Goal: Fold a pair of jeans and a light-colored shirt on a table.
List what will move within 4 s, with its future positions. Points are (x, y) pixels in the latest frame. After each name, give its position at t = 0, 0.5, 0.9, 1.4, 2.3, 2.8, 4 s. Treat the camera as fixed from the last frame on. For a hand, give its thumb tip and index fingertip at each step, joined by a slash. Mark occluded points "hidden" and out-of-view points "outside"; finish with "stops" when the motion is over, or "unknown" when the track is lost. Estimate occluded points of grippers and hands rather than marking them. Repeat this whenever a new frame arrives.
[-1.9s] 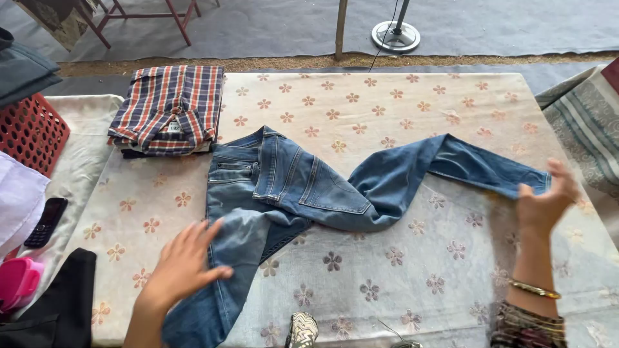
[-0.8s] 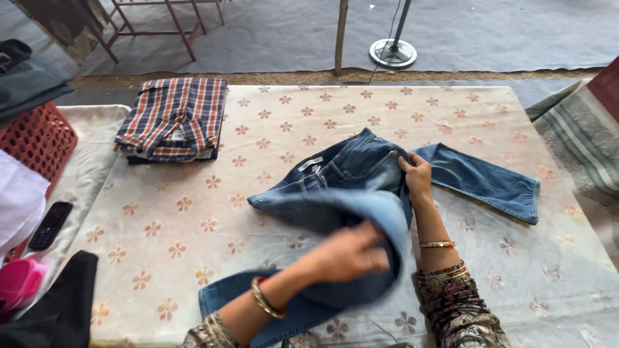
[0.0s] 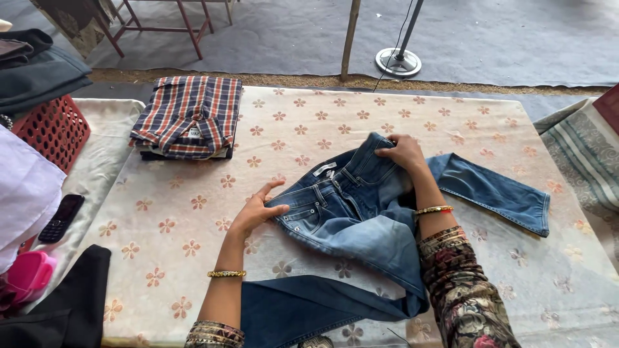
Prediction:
blue denim jeans: (377, 217) (376, 220) (365, 216) (356, 232) (293, 161) (291, 168) (291, 209)
left hand: (289, 209)/(284, 183) (290, 211)/(279, 209) (258, 186)/(256, 195) (267, 194)/(260, 164) (119, 53)/(122, 55) (36, 143)/(59, 136) (119, 223)/(118, 216)
right hand: (377, 153)/(386, 138) (384, 151)/(363, 139) (372, 134)/(375, 121) (308, 166)/(302, 143) (394, 218)/(390, 208) (486, 189)/(482, 189) (480, 163)/(478, 146)

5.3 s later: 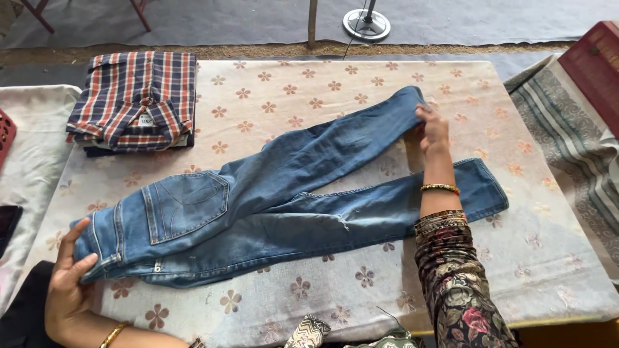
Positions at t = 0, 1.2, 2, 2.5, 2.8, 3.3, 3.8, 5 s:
blue denim jeans: (271, 198) (272, 182) (309, 179) (314, 176) (314, 176) (314, 176) (309, 174) (306, 176)
left hand: (91, 257)/(86, 220) (34, 183)/(26, 167) (129, 216)/(112, 201) (305, 180)/(299, 150) (234, 185)/(221, 158) (255, 158)/(252, 146) (265, 138)/(261, 138) (100, 209)/(97, 206)
right hand: (417, 110)/(418, 104) (547, 129)/(559, 134) (507, 164)/(523, 158) (323, 198)/(322, 165) (455, 156)/(471, 138) (430, 155)/(439, 137) (495, 154)/(502, 147) (440, 154)/(450, 136)

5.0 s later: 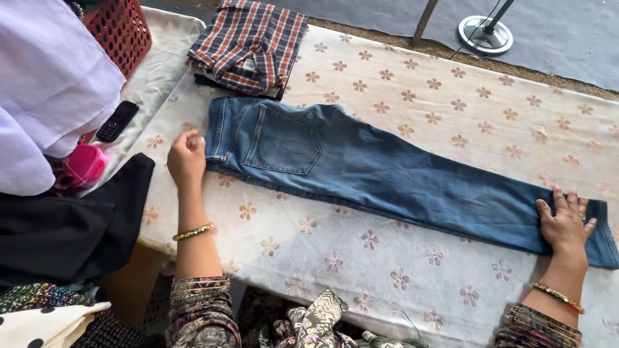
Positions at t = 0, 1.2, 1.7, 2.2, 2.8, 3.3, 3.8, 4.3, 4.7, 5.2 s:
blue denim jeans: (382, 169) (382, 169) (374, 167) (369, 166) (375, 166) (357, 166) (342, 154) (340, 160) (380, 169) (369, 175)
left hand: (200, 134)/(198, 131) (220, 150)/(203, 128) (308, 189)/(317, 182) (301, 186)/(302, 184) (365, 171)/(374, 145) (350, 167)/(353, 139) (360, 153)/(368, 139) (357, 162)/(359, 138) (391, 199)/(404, 177) (355, 168)/(366, 154)
right hand: (536, 200)/(556, 185) (420, 227)/(423, 194) (551, 250)/(549, 236) (544, 244)/(542, 239) (448, 192)/(455, 169) (580, 223)/(616, 231) (403, 181)/(411, 162) (451, 184)/(484, 161) (515, 190)/(544, 155) (454, 193)/(477, 159)

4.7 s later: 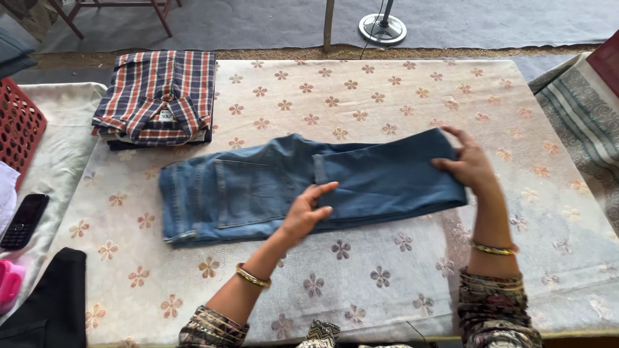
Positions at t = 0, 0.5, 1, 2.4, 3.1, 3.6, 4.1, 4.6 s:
blue denim jeans: (314, 186) (305, 195) (299, 197) (326, 196) (326, 196) (329, 193) (310, 196) (278, 192)
left hand: (333, 210)/(338, 185) (289, 193)/(295, 176) (235, 198)/(240, 178) (293, 186)/(279, 158) (328, 205)/(322, 172) (331, 214)/(323, 180) (310, 188)/(314, 169) (244, 181)/(222, 152)
right hand: (433, 165)/(444, 127) (385, 185)/(393, 148) (385, 196)/(394, 154) (345, 171)/(349, 142) (403, 189)/(417, 158) (411, 197)/(437, 157) (368, 193)/(371, 143) (239, 246)/(227, 205)

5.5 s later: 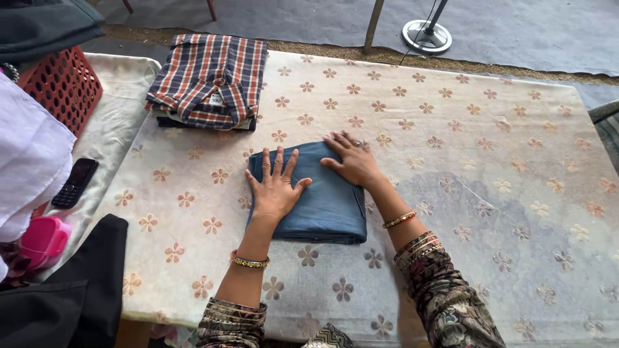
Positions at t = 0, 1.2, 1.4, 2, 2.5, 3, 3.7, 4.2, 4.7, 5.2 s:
blue denim jeans: (314, 193) (301, 185) (307, 183) (350, 122) (355, 174) (345, 176) (345, 175) (343, 182) (345, 179) (345, 177)
left hand: (310, 179)/(296, 149) (266, 185)/(251, 200) (267, 177)/(268, 183) (349, 139)/(366, 113) (351, 147)/(349, 143) (347, 211)/(348, 173) (315, 217)/(321, 212) (344, 154)/(335, 138) (324, 170)/(292, 140) (307, 201)/(286, 185)
right hand: (320, 162)/(322, 137) (367, 225)/(366, 189) (376, 211)/(374, 182) (440, 170)/(442, 157) (375, 170)/(374, 148) (369, 195)/(367, 167) (402, 216)/(386, 201) (336, 173)/(334, 146) (358, 169)/(368, 140) (379, 190)/(390, 162)

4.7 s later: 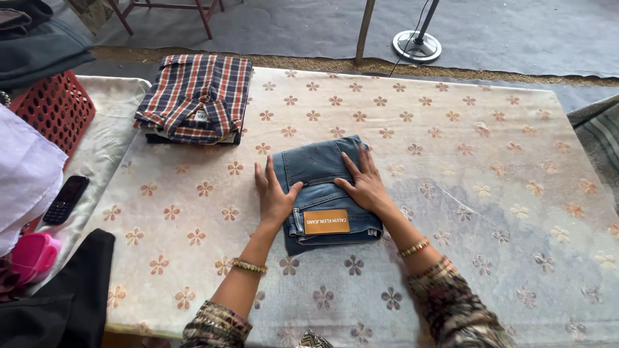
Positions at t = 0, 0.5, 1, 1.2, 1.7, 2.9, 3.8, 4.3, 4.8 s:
blue denim jeans: (322, 191) (322, 190) (321, 199) (321, 190) (291, 100) (283, 102) stops
light lavender shirt: (26, 169) (26, 169) (26, 169) (26, 169) (26, 169) outside outside outside (137, 201)
left hand: (301, 183)/(267, 155) (283, 216)/(264, 199) (283, 203)/(290, 198) (285, 195)/(288, 183) (269, 113)/(264, 99) outside (206, 220)/(218, 197) outside (352, 207)/(343, 207)
right hand: (336, 181)/(344, 152) (355, 202)/(366, 173) (359, 204)/(362, 173) (353, 197)/(357, 159) (312, 118)/(319, 99) (352, 229)/(346, 203) (351, 229)/(346, 203) (352, 227)/(348, 203) (356, 228)/(355, 203)

